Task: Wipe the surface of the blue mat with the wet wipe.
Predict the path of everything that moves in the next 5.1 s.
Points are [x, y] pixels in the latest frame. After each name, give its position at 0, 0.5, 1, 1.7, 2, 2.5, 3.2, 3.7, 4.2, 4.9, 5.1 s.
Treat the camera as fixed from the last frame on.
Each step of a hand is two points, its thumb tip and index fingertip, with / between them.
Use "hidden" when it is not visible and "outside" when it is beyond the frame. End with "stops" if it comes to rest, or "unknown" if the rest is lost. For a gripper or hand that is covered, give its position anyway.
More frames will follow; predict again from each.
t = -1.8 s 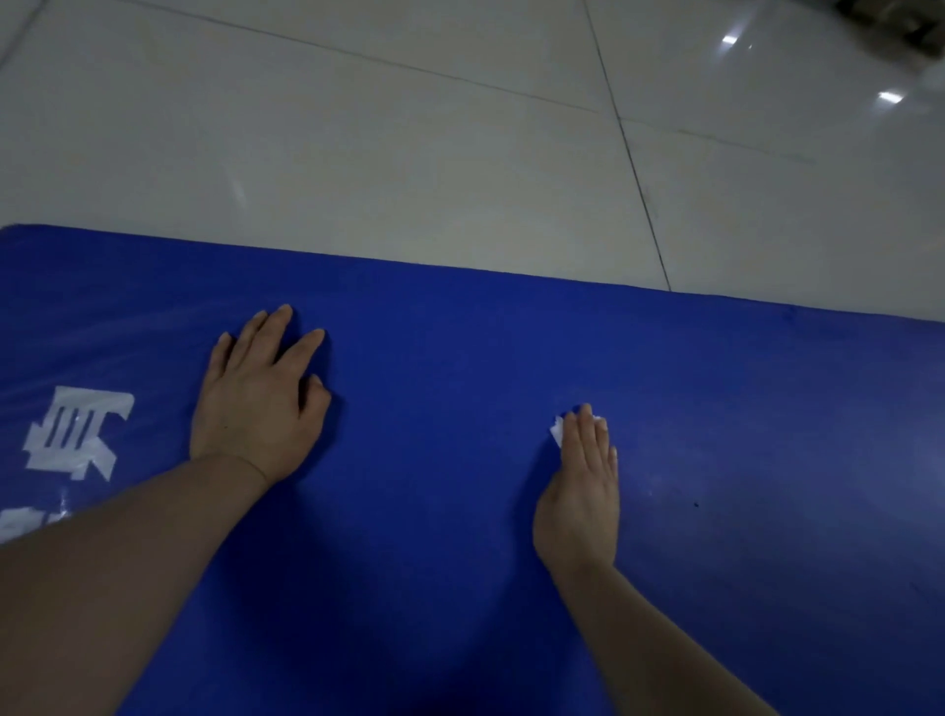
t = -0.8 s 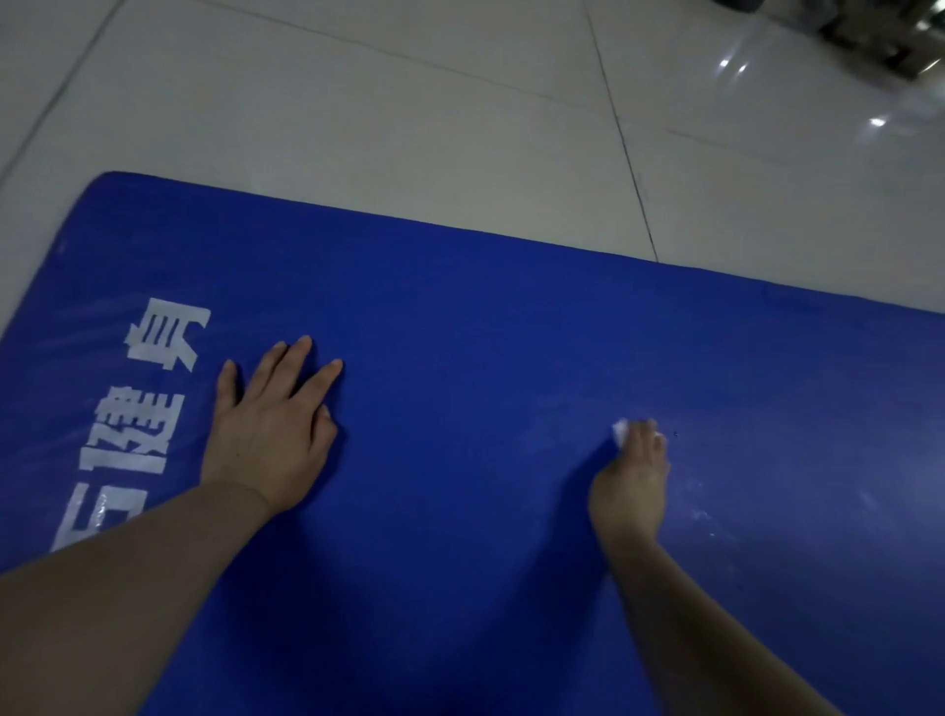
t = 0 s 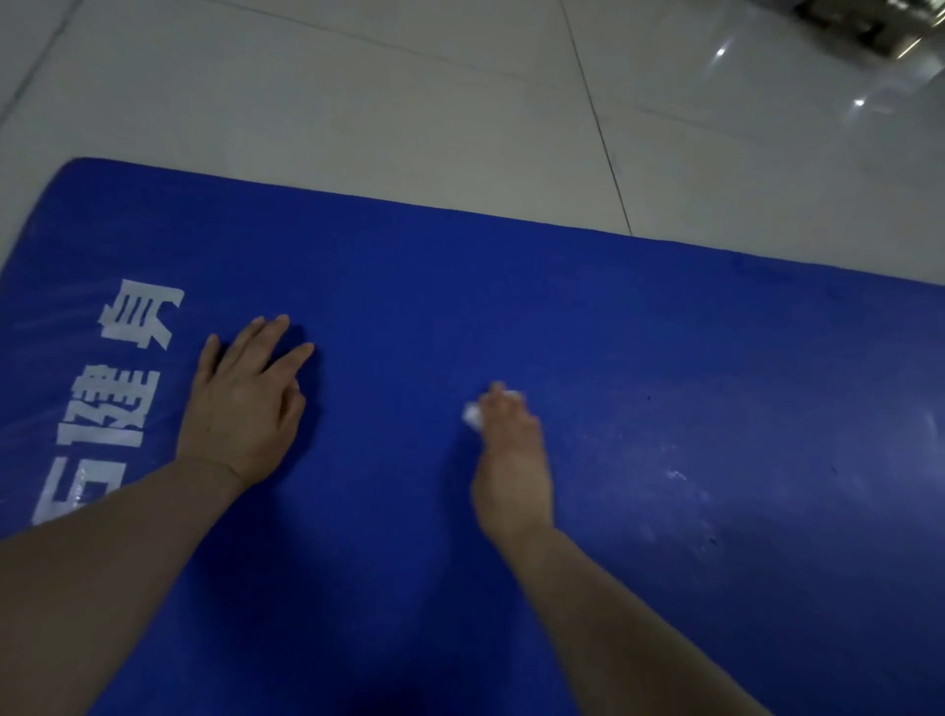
white wet wipe: [486, 410] [513, 466] [487, 498] [565, 548] [509, 582] [508, 646] [664, 647] [601, 572] [575, 588] stops
left hand: [285, 382]/[297, 348] [331, 483]/[347, 445] [332, 485]/[344, 444] [354, 561]/[380, 516] [354, 564]/[379, 519] [355, 564]/[377, 515] [428, 593]/[448, 541] [468, 573]/[469, 520] [466, 579]/[471, 524] [413, 499]/[379, 446] [412, 493]/[376, 445]
right hand: [503, 452]/[488, 393] [531, 517]/[512, 458] [501, 549]/[489, 480] [577, 607]/[577, 532] [525, 641]/[511, 561] [503, 690]/[492, 628] [648, 683]/[660, 619] [587, 593]/[604, 542] [543, 654]/[578, 571] [533, 673]/[568, 545] [537, 683]/[568, 571]

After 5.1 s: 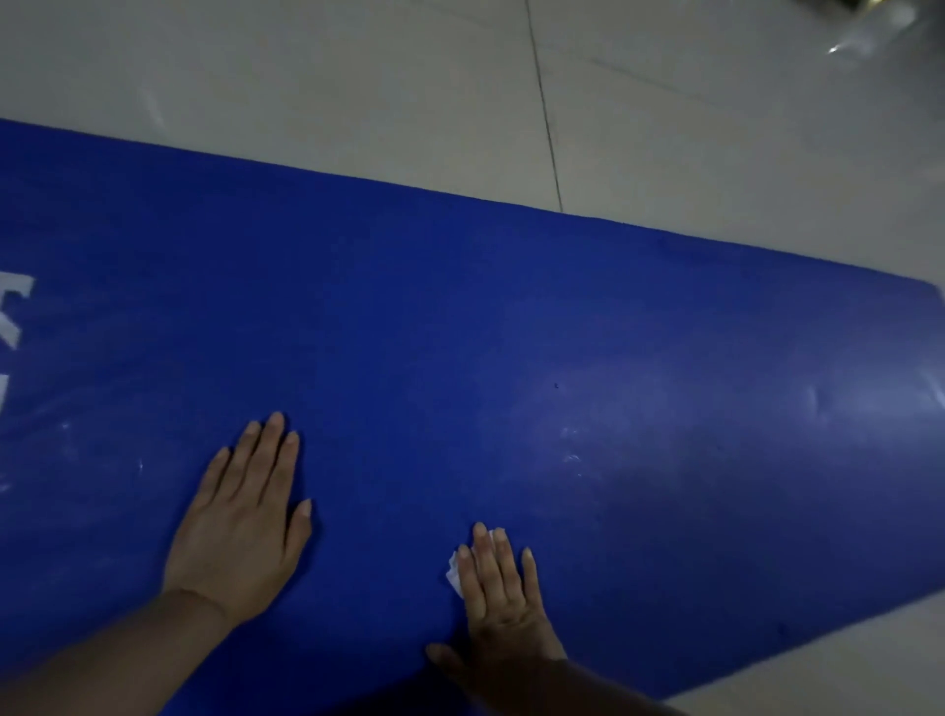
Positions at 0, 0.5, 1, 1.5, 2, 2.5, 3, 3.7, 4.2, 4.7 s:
white wet wipe: [471, 565] [477, 570] [471, 565] [502, 580] [510, 609] [532, 566] [508, 549] [453, 551] [541, 489] [522, 473]
left hand: [303, 490]/[272, 440] [267, 482]/[228, 427] [314, 631]/[337, 583] stops
right hand: [426, 649]/[467, 547] [457, 592]/[477, 539] [481, 606]/[474, 548] [480, 623]/[499, 556] [492, 647]/[506, 584] [504, 598]/[542, 546] [476, 582]/[511, 529] [407, 606]/[432, 546] [484, 506]/[524, 469] [469, 488]/[505, 452]

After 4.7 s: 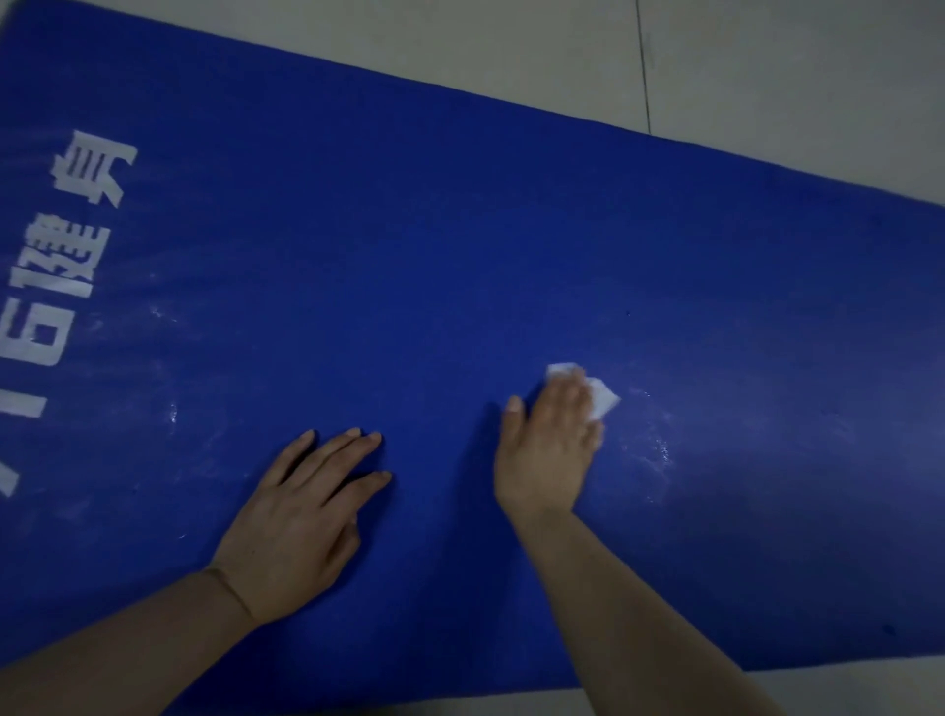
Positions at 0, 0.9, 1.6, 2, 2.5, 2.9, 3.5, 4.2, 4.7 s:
white wet wipe: [582, 391] [586, 357] [477, 324] [605, 289] [537, 278] [596, 261] [499, 207] [564, 172] [484, 147]
left hand: [349, 510]/[377, 476] [368, 397]/[383, 372] [368, 395]/[386, 373] [369, 397]/[386, 372] [391, 301]/[409, 276] [395, 289]/[408, 282] [387, 281]/[397, 268] [388, 278]/[396, 262] [399, 218]/[391, 203]
right hand: [522, 396]/[565, 373] [535, 366]/[569, 339] [422, 360]/[446, 314] [554, 284]/[593, 272] [483, 291]/[514, 262] [549, 258]/[583, 247] [463, 231]/[478, 203] [501, 183]/[548, 158] [449, 155]/[456, 145]

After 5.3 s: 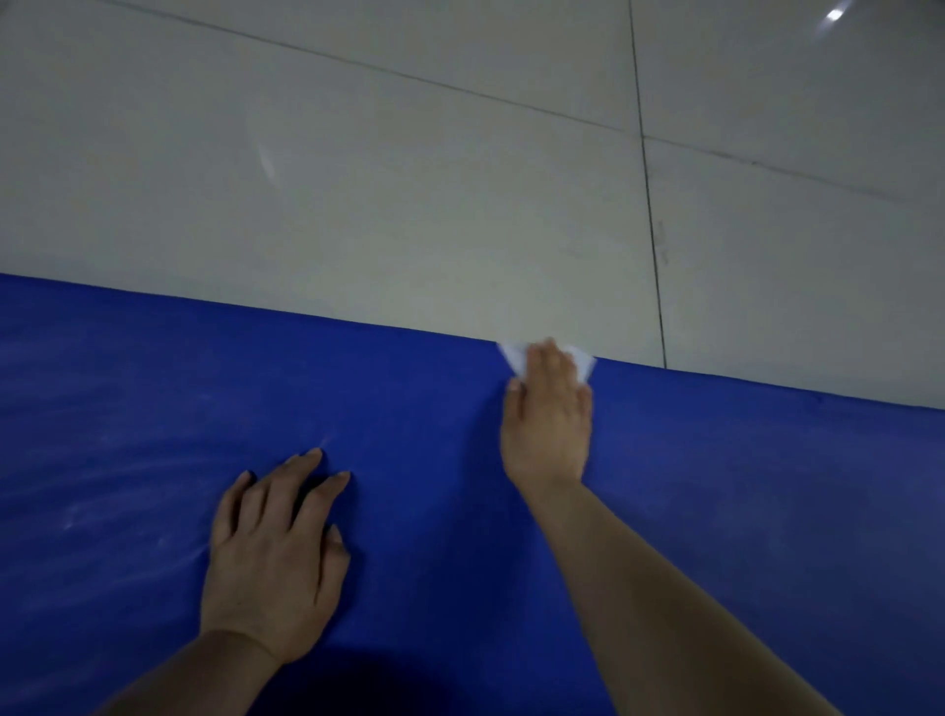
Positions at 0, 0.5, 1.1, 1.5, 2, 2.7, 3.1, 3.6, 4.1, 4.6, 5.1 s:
white wet wipe: [546, 363] [587, 358] [502, 349] [462, 345] [459, 345] [480, 352] [525, 365] [528, 391] [561, 441] [573, 481] [595, 524]
right hand: [523, 375]/[536, 339] [575, 386]/[577, 337] [489, 381]/[490, 333] [451, 389]/[463, 317] [446, 384]/[457, 317] [475, 403]/[466, 330] [513, 415]/[512, 339] [523, 445]/[525, 368] [551, 496]/[558, 420] [565, 549]/[567, 474] [585, 585]/[586, 513]

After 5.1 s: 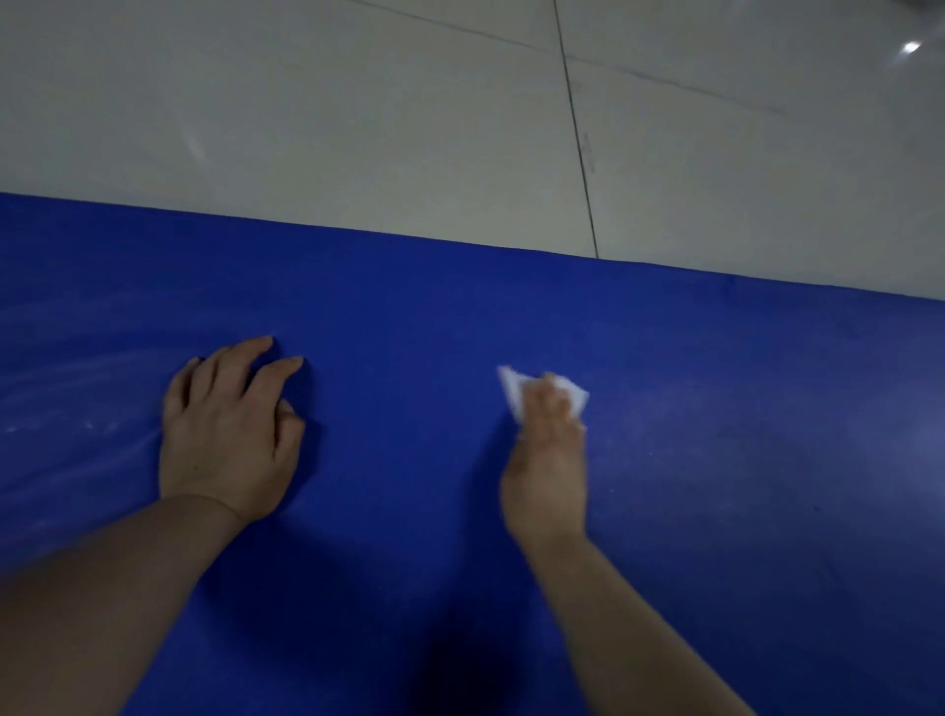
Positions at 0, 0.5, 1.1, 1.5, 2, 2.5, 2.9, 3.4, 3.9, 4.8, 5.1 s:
white wet wipe: [542, 394] [473, 431] [462, 490] [485, 529] [485, 578] [625, 557] [589, 551] [627, 592] [651, 626] [486, 711] [596, 686]
left hand: [282, 401]/[283, 367] [277, 413]/[288, 383] [251, 538]/[263, 481] [252, 539]/[264, 482] [254, 537]/[262, 481] [263, 650]/[283, 581] [259, 649]/[283, 583] [258, 652]/[278, 583] [256, 651]/[275, 582] outside/[295, 696] outside/[294, 698]
right hand: [537, 448]/[533, 385] [417, 471]/[462, 406] [408, 535]/[453, 458] [429, 565]/[482, 495] [425, 636]/[491, 537] [572, 569]/[618, 529] [549, 570]/[588, 521] [576, 607]/[621, 560] [599, 639]/[652, 595] outside/[475, 681] outside/[595, 654]

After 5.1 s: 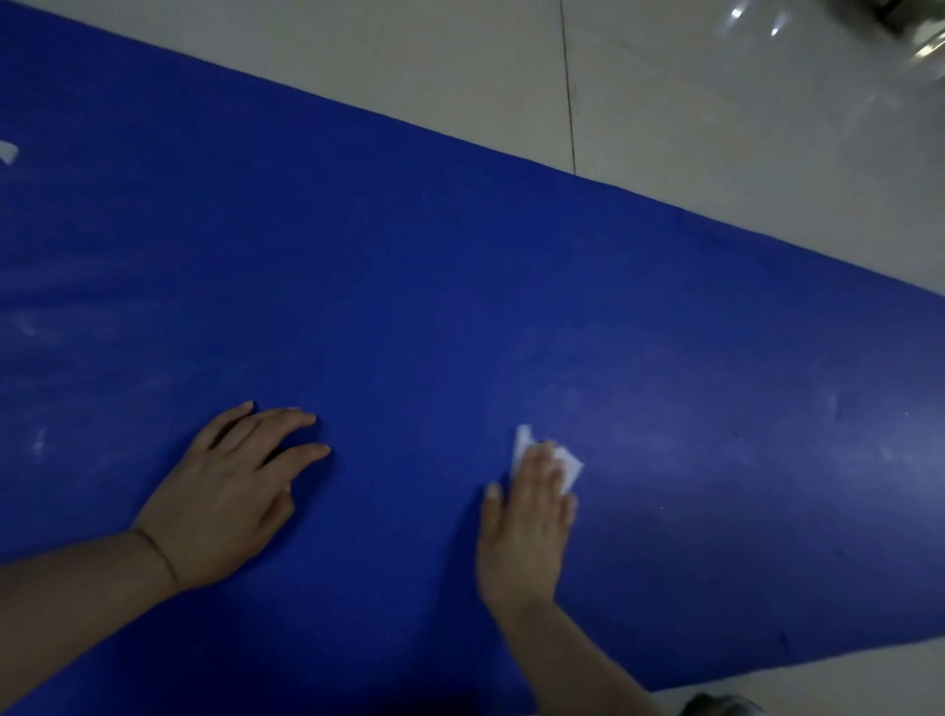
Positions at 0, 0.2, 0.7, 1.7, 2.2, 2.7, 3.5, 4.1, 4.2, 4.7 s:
white wet wipe: [545, 462] [449, 494] [490, 487] [558, 579] [550, 531] [504, 551] [647, 589] [610, 581] [575, 592] [594, 571]
left hand: [285, 480]/[310, 447] [283, 479]/[309, 448] [279, 509]/[321, 472] [297, 549]/[324, 501] [295, 551]/[325, 502] [295, 548]/[325, 500] [385, 565]/[376, 509] stops
right hand: [499, 482]/[546, 445] [416, 545]/[443, 482] [460, 521]/[487, 469] [508, 620]/[553, 557] [502, 562]/[540, 512] [445, 591]/[486, 535] [608, 616]/[640, 572] [573, 614]/[589, 565] [547, 634]/[558, 575] [562, 608]/[584, 550]

